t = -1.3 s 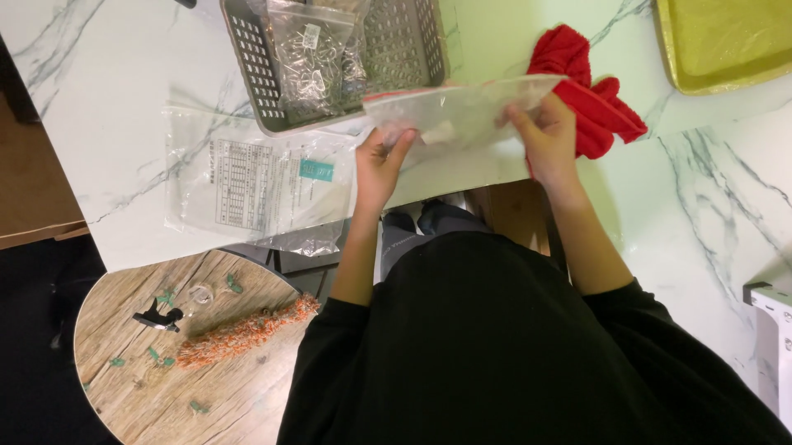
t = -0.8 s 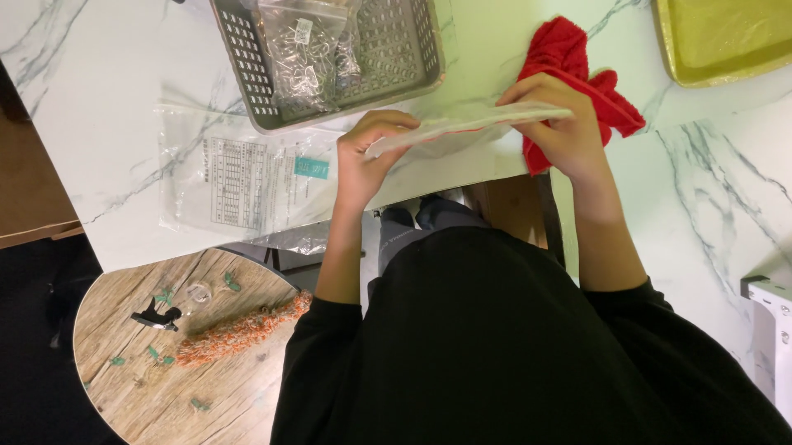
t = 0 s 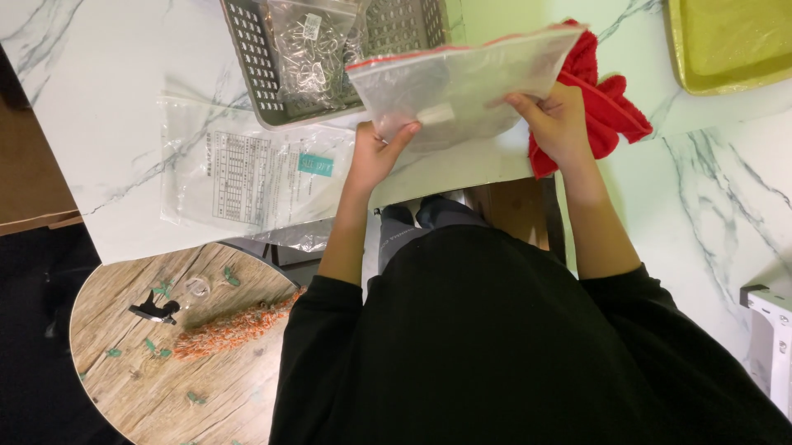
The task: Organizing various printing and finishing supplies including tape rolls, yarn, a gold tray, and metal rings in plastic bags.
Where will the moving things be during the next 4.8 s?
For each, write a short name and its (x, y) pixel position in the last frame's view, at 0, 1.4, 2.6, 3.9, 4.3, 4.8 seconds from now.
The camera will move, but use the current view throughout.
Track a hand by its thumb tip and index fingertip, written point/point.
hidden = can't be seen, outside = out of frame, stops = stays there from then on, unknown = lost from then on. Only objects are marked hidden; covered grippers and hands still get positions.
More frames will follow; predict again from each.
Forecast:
clear zip bag with red seal holding tape rolls: (460, 89) (454, 114) (445, 140) (515, 101) (510, 104) (524, 100)
left hand: (415, 128)/(414, 124) (409, 136)/(405, 124) (409, 162)/(421, 116) (487, 156)/(496, 138) (494, 164)/(505, 133) (480, 136)/(477, 134)
right hand: (509, 98)/(502, 93) (503, 116)/(503, 89) (466, 153)/(459, 109) (513, 118)/(508, 66) (528, 111)/(524, 67) (501, 165)/(504, 105)

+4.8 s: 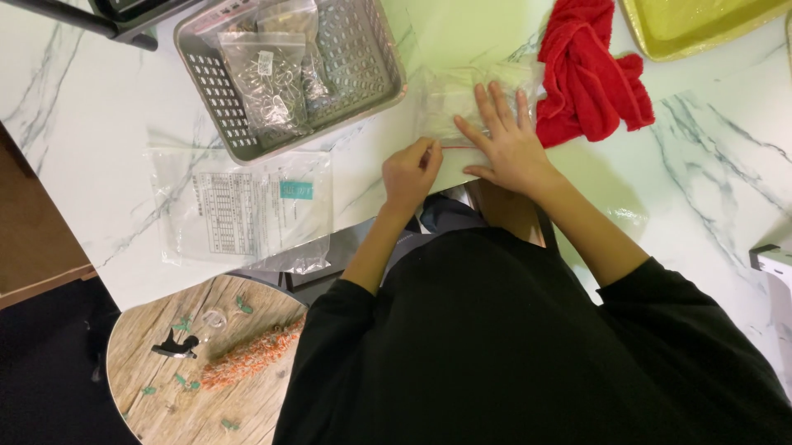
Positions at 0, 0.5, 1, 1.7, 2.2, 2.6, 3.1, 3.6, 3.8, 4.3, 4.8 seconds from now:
clear zip bag with red seal holding tape rolls: (476, 106) (469, 111) (478, 121) (479, 114) (481, 117) (479, 116) (480, 117) (477, 125) stops
left hand: (440, 147)/(438, 146) (425, 99)/(421, 102) (438, 130)/(431, 106) (410, 97)/(410, 89) (427, 115)/(426, 124) (430, 116)/(420, 117) (481, 121)/(473, 92) (493, 133)/(461, 88) (489, 129)/(455, 84) (463, 114)/(423, 81) (441, 129)/(416, 125)
right hand: (467, 171)/(457, 115) (501, 97)/(506, 61) (528, 67)/(539, 88) (537, 68)/(541, 73) (541, 84)/(550, 97) (541, 96)/(546, 96) (474, 109)/(475, 70) (473, 113)/(481, 72) (472, 111)/(485, 68) (509, 97)/(514, 61) (517, 109)/(536, 114)

